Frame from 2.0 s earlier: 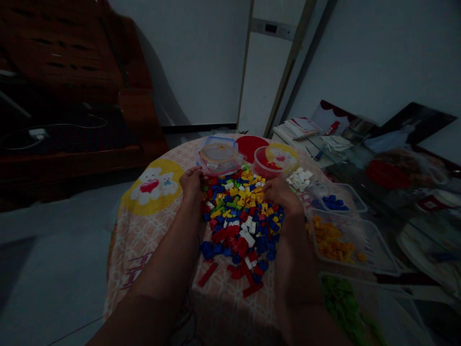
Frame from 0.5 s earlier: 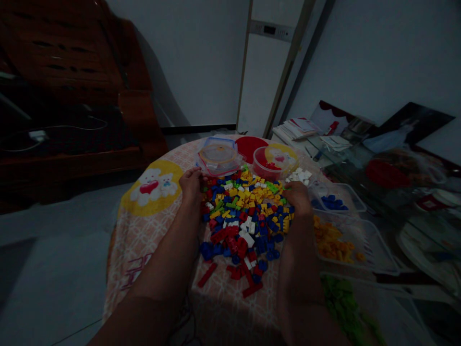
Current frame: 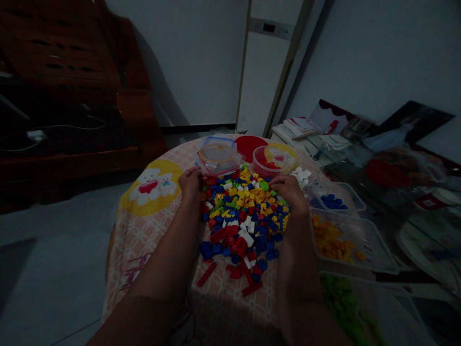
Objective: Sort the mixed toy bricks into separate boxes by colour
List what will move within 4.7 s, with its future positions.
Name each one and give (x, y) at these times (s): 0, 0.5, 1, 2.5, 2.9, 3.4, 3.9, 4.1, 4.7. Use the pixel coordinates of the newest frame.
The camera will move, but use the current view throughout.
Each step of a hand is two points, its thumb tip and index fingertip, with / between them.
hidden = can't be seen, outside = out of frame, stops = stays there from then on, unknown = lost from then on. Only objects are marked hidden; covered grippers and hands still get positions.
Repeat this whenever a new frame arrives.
right hand: (273, 188)/(269, 186) (272, 191)/(266, 189) (271, 189)/(266, 191) (244, 185)/(240, 187) (231, 200)/(221, 200) (257, 195)/(250, 197) (240, 199)/(239, 196) (237, 195)/(241, 194) (258, 169)/(258, 176)

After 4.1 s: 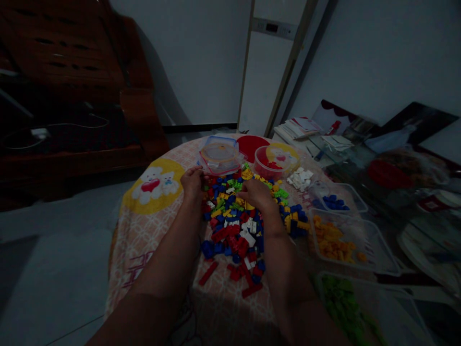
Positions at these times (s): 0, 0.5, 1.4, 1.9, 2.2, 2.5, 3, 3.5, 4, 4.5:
small red brick: hidden hidden hidden hidden hidden hidden (251, 175) (273, 165) hidden hidden
left hand: (204, 172)/(201, 168) (203, 173)/(201, 168) (203, 173)/(201, 168) (203, 172)/(201, 168) (203, 173)/(201, 168) (203, 173)/(201, 168) (203, 173)/(201, 168) (203, 172)/(201, 168) (202, 172)/(201, 168) (216, 189)/(214, 184)
right hand: (238, 194)/(242, 194) (260, 169)/(259, 175) (238, 191)/(234, 194) (242, 196)/(238, 197) (238, 196)/(235, 197) (237, 193)/(236, 196) (250, 178)/(247, 184) (275, 172)/(272, 169) (262, 172)/(257, 171) (259, 173)/(254, 176)

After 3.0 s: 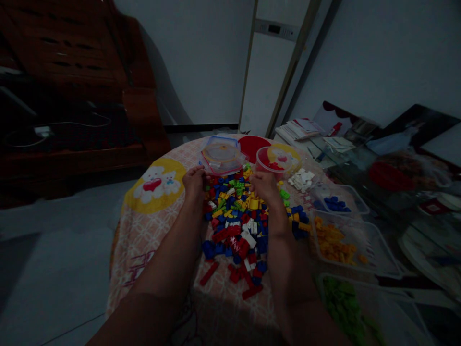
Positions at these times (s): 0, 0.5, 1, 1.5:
small red brick: (252, 176) (275, 166) hidden hidden
left hand: (205, 173)/(203, 168) (205, 172)/(203, 168) (204, 172)/(202, 168) (218, 189)/(215, 184)
right hand: (252, 178)/(249, 184) (277, 173)/(273, 170) (264, 172)/(258, 171) (260, 174)/(255, 177)

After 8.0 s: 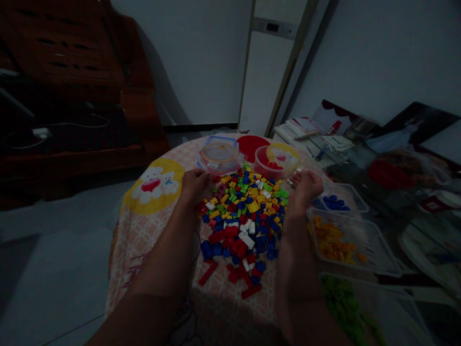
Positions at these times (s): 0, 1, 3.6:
right hand: (302, 172)/(306, 172) (259, 182)/(256, 180) (273, 185)/(271, 186)

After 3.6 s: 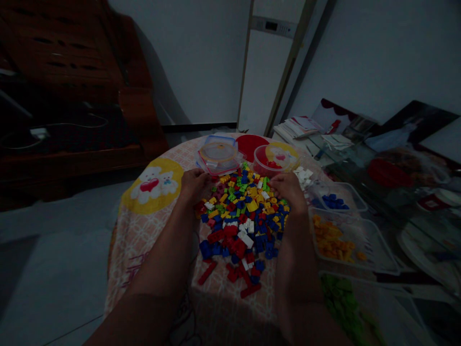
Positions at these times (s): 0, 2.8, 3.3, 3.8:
right hand: (272, 184)/(270, 185) (256, 185)/(253, 182) (268, 189)/(265, 191) (254, 190)/(250, 193)

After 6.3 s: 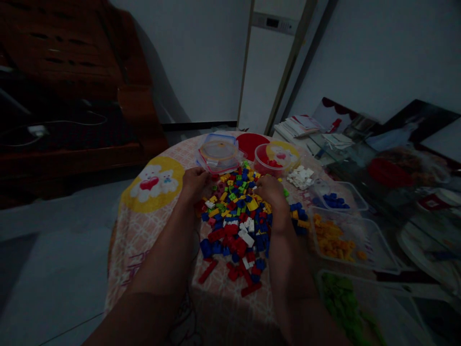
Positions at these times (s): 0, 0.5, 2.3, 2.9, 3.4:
small white brick: (257, 176) (257, 176) (257, 176) (256, 179) (268, 170)
right hand: (256, 191)/(256, 190) (262, 191)/(259, 188) (260, 187)/(259, 185) (256, 185)/(253, 183) (267, 171)/(266, 174)

